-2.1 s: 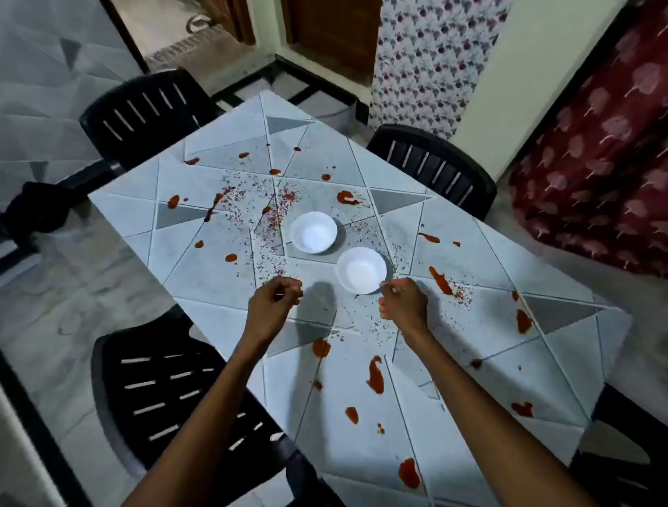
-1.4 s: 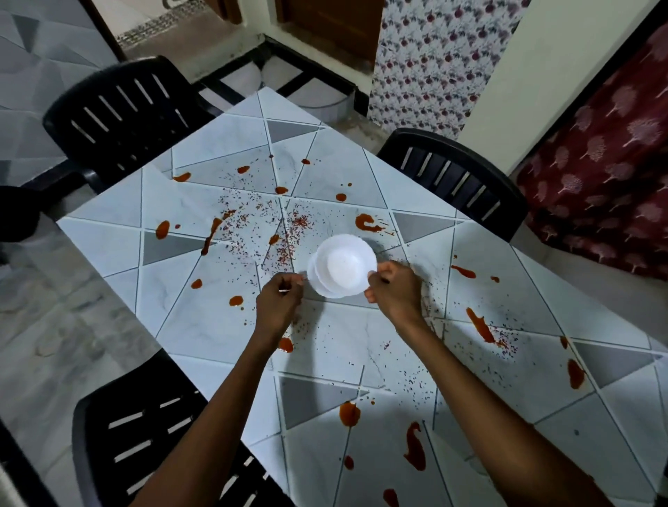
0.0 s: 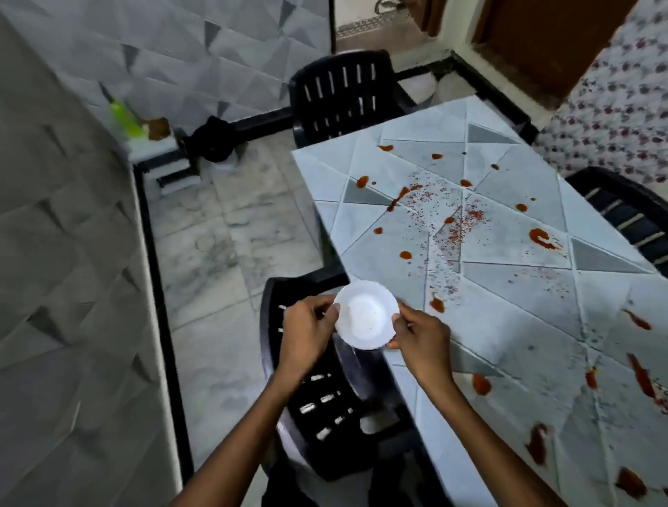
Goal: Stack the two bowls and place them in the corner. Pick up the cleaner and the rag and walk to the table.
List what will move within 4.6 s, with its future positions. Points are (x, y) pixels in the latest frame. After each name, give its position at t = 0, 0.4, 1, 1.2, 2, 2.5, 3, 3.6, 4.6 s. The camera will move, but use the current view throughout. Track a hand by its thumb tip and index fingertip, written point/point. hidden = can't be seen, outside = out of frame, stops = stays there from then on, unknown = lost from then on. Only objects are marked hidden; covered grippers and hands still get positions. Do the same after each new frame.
white bowl: (365, 315) (193, 298) (106, 196) (103, 143) (74, 43) (103, 83) (129, 134) stops
white bowl: (365, 317) (190, 300) (102, 195) (99, 141) (71, 41) (102, 81) (129, 133) stops
left hand: (337, 305)/(341, 298) (158, 300)/(157, 299) (81, 194)/(85, 186) (75, 139)/(79, 130) (54, 38)/(62, 44) (91, 87)/(92, 86) (120, 138)/(122, 139) (123, 141)/(126, 142) (123, 108)/(112, 104)
right hand: (397, 319)/(390, 303) (228, 290)/(224, 275) (132, 186)/(134, 181) (132, 138)/(127, 130) (95, 43)/(94, 44) (117, 81)/(119, 82) (141, 133)/(140, 131) (145, 141)/(146, 142) (155, 125)/(157, 124)

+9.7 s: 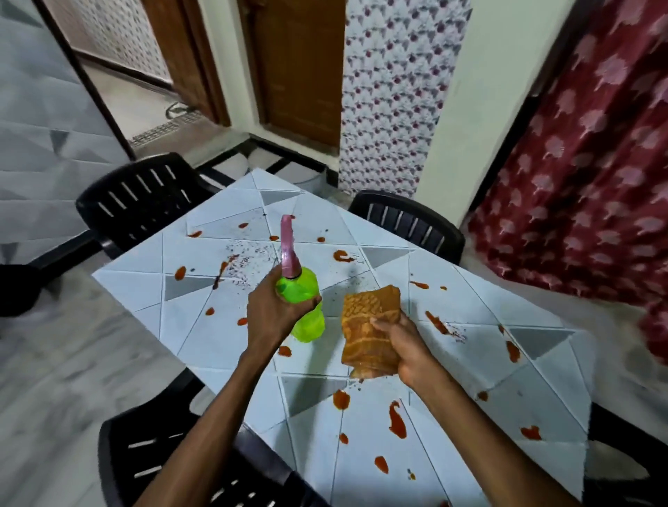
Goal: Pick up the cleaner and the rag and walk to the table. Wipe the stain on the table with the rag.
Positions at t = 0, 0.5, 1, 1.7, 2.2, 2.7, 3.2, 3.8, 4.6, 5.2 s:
green spray bottle with pink nozzle: (301, 296) (255, 254) (243, 256) (246, 267) stops
orange-brown rag: (371, 331) (329, 293) (316, 287) (390, 339) (531, 413) (556, 384) (423, 344) (512, 326) (413, 314) (570, 357)
left hand: (319, 302)/(301, 274) (267, 250)/(250, 228) (254, 249)/(233, 228) (344, 318)/(345, 317) (447, 361)/(425, 339) (436, 350)/(408, 322) (398, 323)/(390, 307) (388, 317)/(383, 300) (392, 311)/(384, 296) (444, 325)/(437, 307)
right hand: (368, 318)/(375, 307) (326, 283)/(332, 277) (312, 277)/(319, 272) (390, 329)/(394, 324) (533, 399)/(537, 392) (555, 373)/(561, 368) (423, 336)/(424, 323) (517, 318)/(522, 313) (417, 305)/(414, 297) (577, 350)/(579, 346)

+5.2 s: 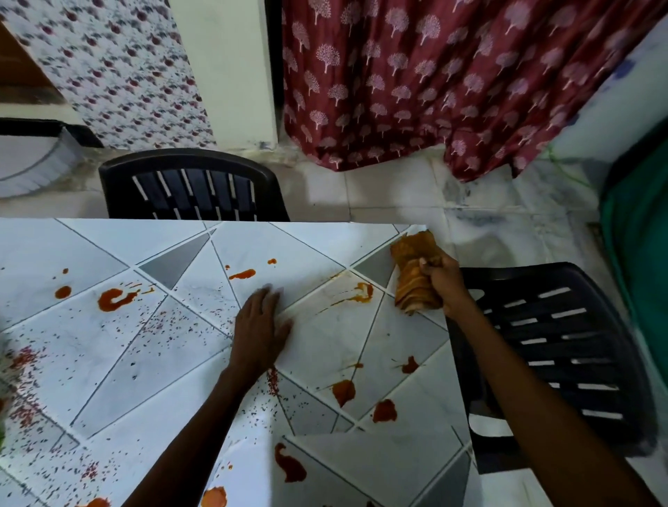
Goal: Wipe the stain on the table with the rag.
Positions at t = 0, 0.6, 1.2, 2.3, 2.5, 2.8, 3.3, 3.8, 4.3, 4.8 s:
orange-brown rag: (415, 272) (291, 278) (250, 301) (206, 363) (296, 334) (272, 346) (143, 394) (346, 378) (206, 419) (328, 409)
left hand: (290, 320)/(276, 295) (234, 328)/(214, 306) (167, 373)/(144, 353) (142, 409)/(115, 386) (158, 411)/(127, 383) (155, 416)/(128, 388) (131, 419)/(109, 399) (196, 429)/(173, 393) (186, 436)/(168, 405) (223, 433)/(205, 400)
right hand: (418, 264)/(419, 255) (287, 273)/(279, 268) (257, 291)/(249, 279) (202, 350)/(192, 333) (295, 327)/(292, 312) (268, 340)/(267, 325) (139, 383)/(132, 371) (339, 369)/(344, 350) (200, 412)/(200, 391) (326, 399)/(329, 376)

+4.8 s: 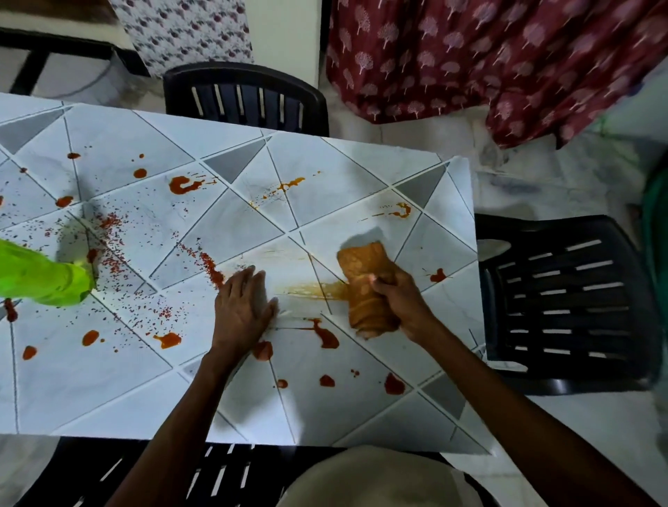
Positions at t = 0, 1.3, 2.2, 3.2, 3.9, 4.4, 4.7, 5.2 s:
orange-brown rag: (367, 289) (429, 348) (235, 329) (144, 326) (300, 308) (165, 281) (221, 276) (188, 247)
left hand: (275, 299)/(260, 273) (281, 365)/(262, 339) (209, 372)/(199, 348) (116, 338)/(115, 307) (155, 300)/(148, 269) (147, 295)/(139, 272) (145, 289)/(136, 263) (143, 284)/(138, 255)
right hand: (368, 277)/(371, 263) (431, 342)/(433, 328) (234, 321)/(238, 304) (143, 314)/(147, 305) (300, 297)/(309, 295) (157, 268)/(171, 252) (224, 266)/(232, 251) (183, 238)/(191, 233)

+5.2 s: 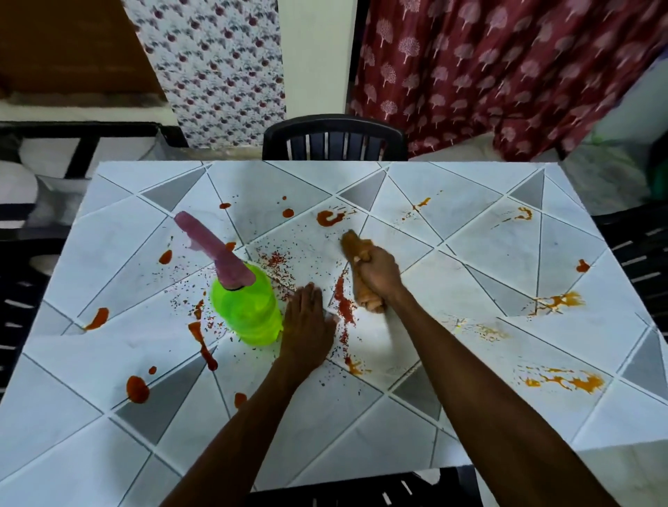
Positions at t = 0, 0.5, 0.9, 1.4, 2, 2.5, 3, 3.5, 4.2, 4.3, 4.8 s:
green spray bottle with pink nozzle: (245, 301) (245, 301) (245, 301) (256, 299) (468, 306) (547, 308) stops
orange-brown rag: (360, 271) (346, 316) (340, 334) (355, 354) (535, 404) (601, 420) (583, 424) (416, 378) (242, 354) (258, 354) (396, 353)
left hand: (332, 312)/(316, 285) (305, 349)/(306, 321) (230, 340)/(212, 334) (274, 323)/(237, 279) (493, 338)/(478, 286) (575, 340)/(544, 281) (526, 337)/(502, 284) (298, 339)/(289, 303) (234, 322)/(233, 283) (233, 324)/(233, 285) (236, 309)/(233, 277)
right hand: (358, 262)/(358, 258) (354, 307)/(351, 288) (347, 321)/(344, 315) (363, 341)/(355, 339) (552, 396)/(529, 394) (629, 418)/(587, 405) (605, 416)/(567, 407) (424, 368)/(422, 362) (249, 348)/(251, 330) (271, 344)/(274, 332) (403, 343)/(408, 337)

